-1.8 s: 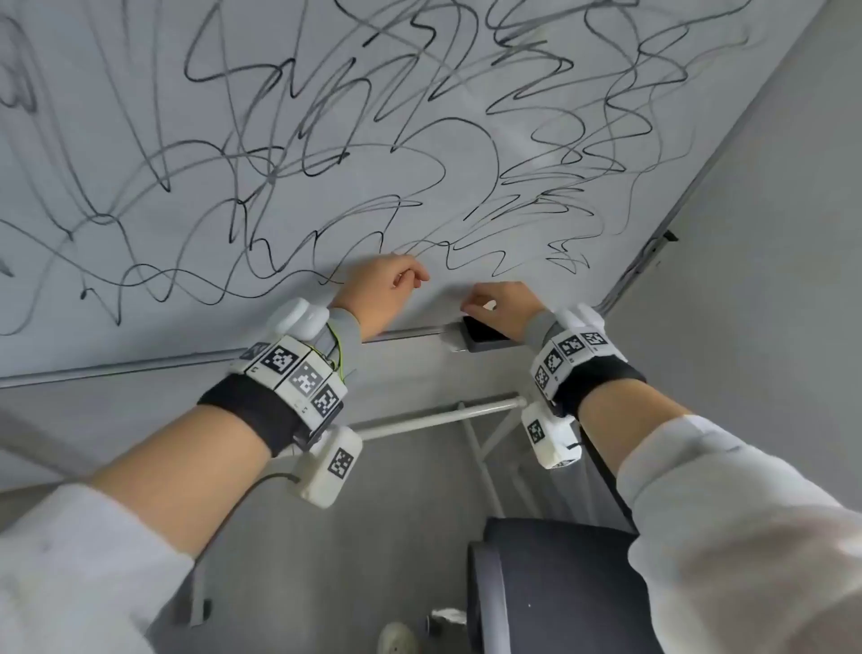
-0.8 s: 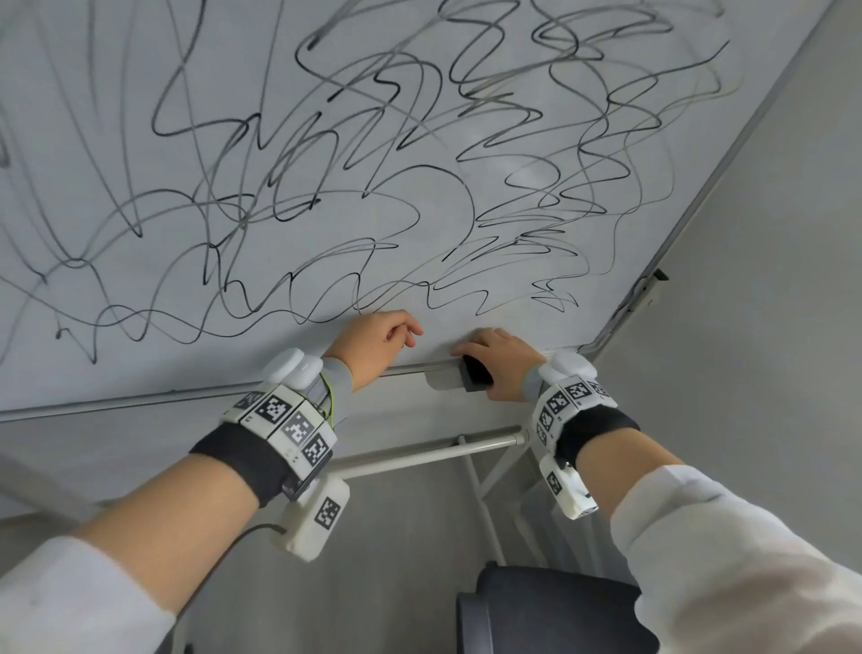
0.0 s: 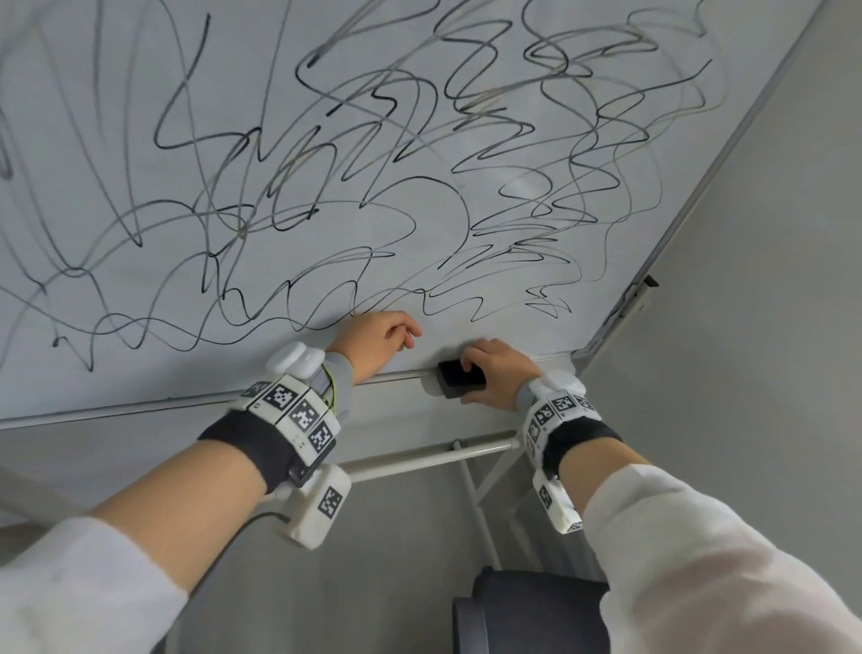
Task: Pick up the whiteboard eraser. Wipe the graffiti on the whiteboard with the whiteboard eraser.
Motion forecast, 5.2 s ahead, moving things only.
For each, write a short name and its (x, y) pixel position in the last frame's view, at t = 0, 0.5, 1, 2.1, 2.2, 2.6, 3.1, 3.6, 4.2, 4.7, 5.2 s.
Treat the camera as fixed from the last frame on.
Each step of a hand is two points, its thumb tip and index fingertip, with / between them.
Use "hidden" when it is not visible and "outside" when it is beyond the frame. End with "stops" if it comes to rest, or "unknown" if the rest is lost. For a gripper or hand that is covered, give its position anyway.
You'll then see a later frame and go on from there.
dark gray whiteboard eraser: (466, 376) (465, 377) (469, 368) (263, 195) (205, 174) outside outside hidden outside hidden outside
left hand: (395, 325)/(417, 337) (401, 332)/(423, 344) (395, 338)/(419, 347) (277, 311)/(313, 322) (232, 297)/(272, 304) (32, 222)/(92, 229) outside outside outside outside outside
right hand: (464, 397)/(467, 366) (469, 389)/(451, 352) (466, 379)/(455, 345) (299, 239)/(332, 217) (255, 225)/(288, 202) (47, 159)/(44, 79) outside outside outside unknown

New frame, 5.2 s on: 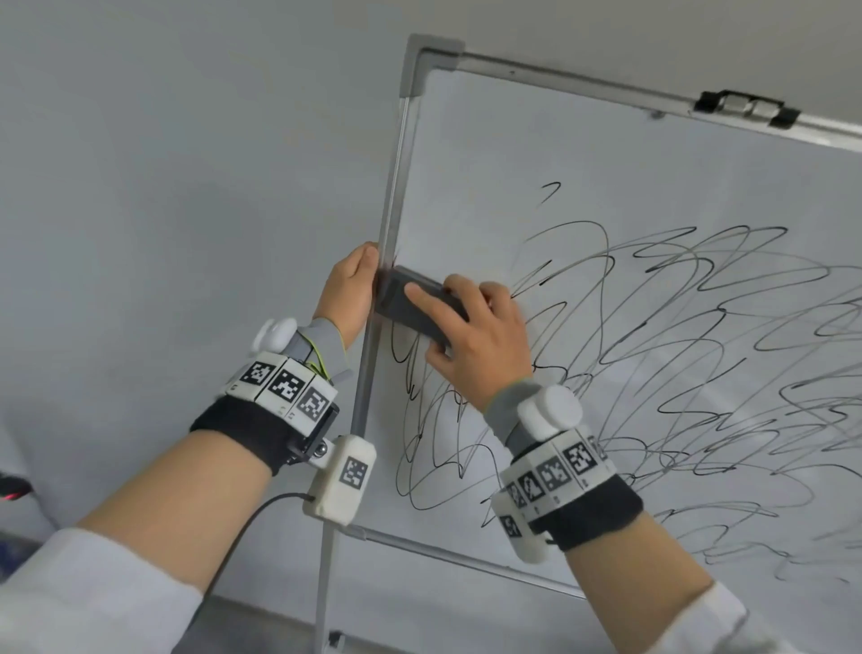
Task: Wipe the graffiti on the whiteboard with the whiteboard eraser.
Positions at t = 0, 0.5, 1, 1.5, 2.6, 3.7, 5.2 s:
dark gray whiteboard eraser: (426, 305) (417, 332) (424, 289) (417, 281) (437, 339) (424, 353) (424, 450)
left hand: (373, 245)/(382, 273) (368, 273)/(380, 301) (370, 292)/(390, 310) (369, 294)/(391, 304) (358, 340)/(376, 344) (359, 345)/(382, 349) (353, 387)/(363, 338)
right hand: (438, 335)/(419, 283) (424, 363)/(406, 312) (436, 319)/(417, 266) (435, 315)/(416, 260) (457, 367)/(439, 323) (446, 373)/(415, 336) (451, 464)/(410, 435)

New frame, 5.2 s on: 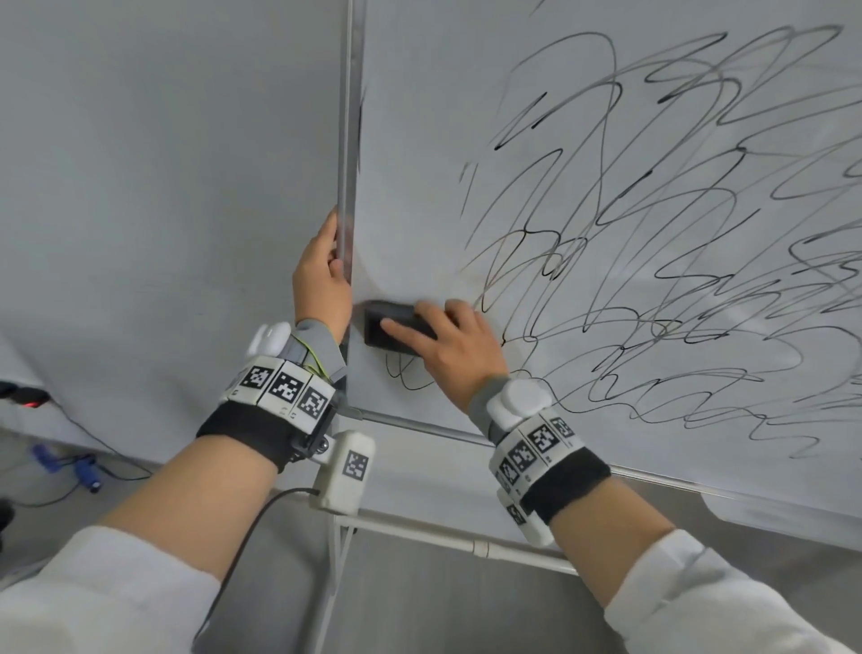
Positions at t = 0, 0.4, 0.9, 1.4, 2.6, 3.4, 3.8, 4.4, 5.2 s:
dark gray whiteboard eraser: (407, 329) (417, 276) (417, 328) (410, 338) (414, 370) (410, 384) (407, 365) (442, 355) (457, 357)
left hand: (328, 267)/(334, 213) (334, 275)/(327, 216) (341, 291)/(326, 225) (343, 288)/(324, 225) (343, 299)/(323, 240) (345, 309)/(330, 265) (359, 296)/(336, 263) (385, 289)/(338, 262) (397, 293)/(333, 261)
right hand: (435, 343)/(391, 314) (448, 294)/(409, 258) (446, 334)/(407, 311) (434, 343)/(393, 325) (443, 379)/(397, 367) (433, 393)/(393, 385) (433, 367)/(391, 362) (472, 357)/(429, 343) (486, 365)/(442, 346)

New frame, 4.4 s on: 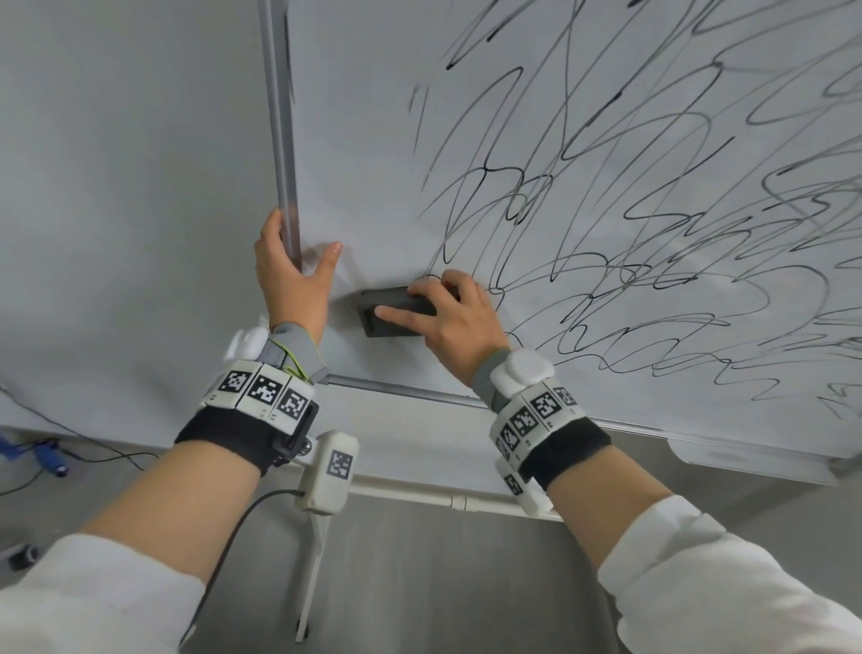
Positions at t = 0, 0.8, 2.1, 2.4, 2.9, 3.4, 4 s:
dark gray whiteboard eraser: (403, 312) (420, 314) (474, 225) (484, 169) (490, 137) (484, 155) (458, 195)
left hand: (337, 241)/(283, 213) (351, 246)/(276, 212) (395, 224)/(354, 157) (403, 207)/(353, 137) (406, 188)/(358, 121) (409, 170)/(380, 99) (382, 151)/(376, 90)
right hand: (435, 312)/(388, 299) (451, 321)/(403, 301) (499, 242)/(465, 201) (508, 194)/(483, 140) (508, 171)/(496, 103) (501, 188)/(482, 127) (477, 219)/(445, 170)

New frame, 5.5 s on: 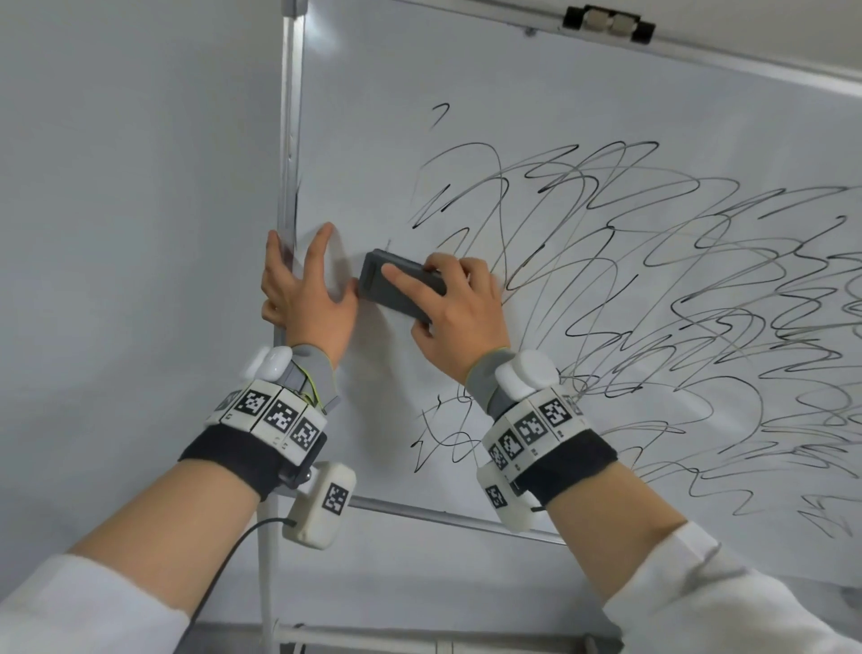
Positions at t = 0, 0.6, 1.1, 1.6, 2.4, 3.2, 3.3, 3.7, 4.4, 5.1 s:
dark gray whiteboard eraser: (407, 286) (408, 263) (451, 201) (444, 183) (399, 333) (439, 209) (440, 201) (458, 140) (476, 111) (470, 224)
left hand: (353, 281)/(332, 228) (351, 276)/(334, 222) (352, 262)/(330, 214) (342, 262)/(330, 216) (304, 280)/(331, 222) (336, 267)/(325, 215) (337, 266)/(320, 213) (338, 250)/(307, 200) (337, 244)/(304, 201) (359, 246)/(308, 204)
right hand: (424, 309)/(397, 262) (432, 290)/(407, 238) (462, 240)/(456, 174) (456, 225)/(449, 157) (427, 353)/(386, 316) (458, 242)/(440, 183) (455, 239)/(442, 176) (472, 185)/(465, 110) (474, 165)/(480, 83) (483, 258)/(470, 199)

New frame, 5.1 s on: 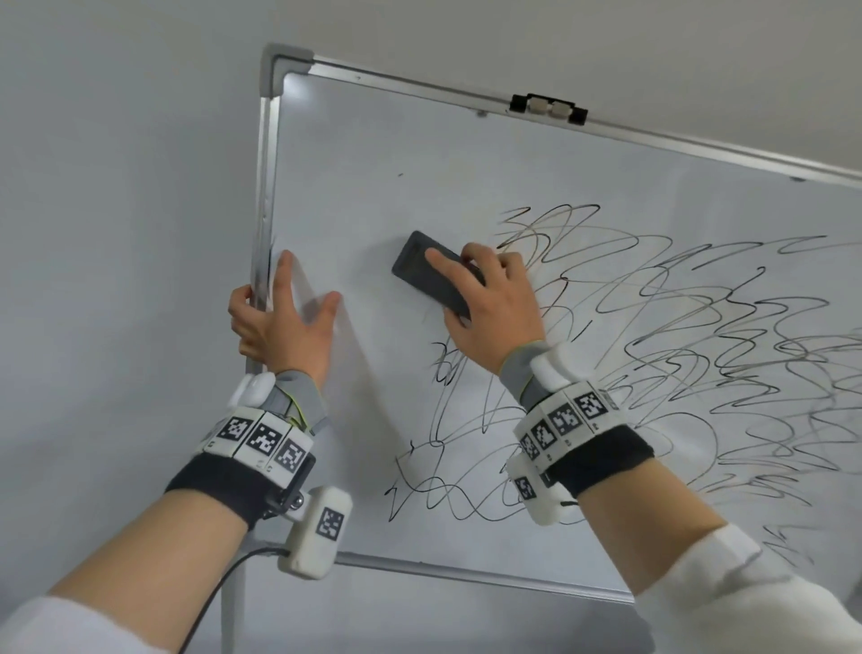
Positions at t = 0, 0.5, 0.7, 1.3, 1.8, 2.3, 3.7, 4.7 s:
dark gray whiteboard eraser: (439, 275) (444, 284) (467, 256) (501, 217) (509, 212) (447, 326) (454, 386) (445, 419)
left hand: (336, 294)/(287, 257) (338, 298)/(288, 260) (340, 297)/(293, 260) (342, 298)/(295, 260) (338, 298)/(291, 261) (335, 301)/(283, 263) (357, 311)/(318, 269) (380, 331)/(366, 291)
right hand: (452, 305)/(438, 253) (457, 314)/(444, 261) (478, 291)/(470, 235) (514, 254)/(511, 198) (517, 251)/(517, 193) (463, 349)/(445, 306) (472, 401)/(449, 369) (469, 425)/(435, 403)

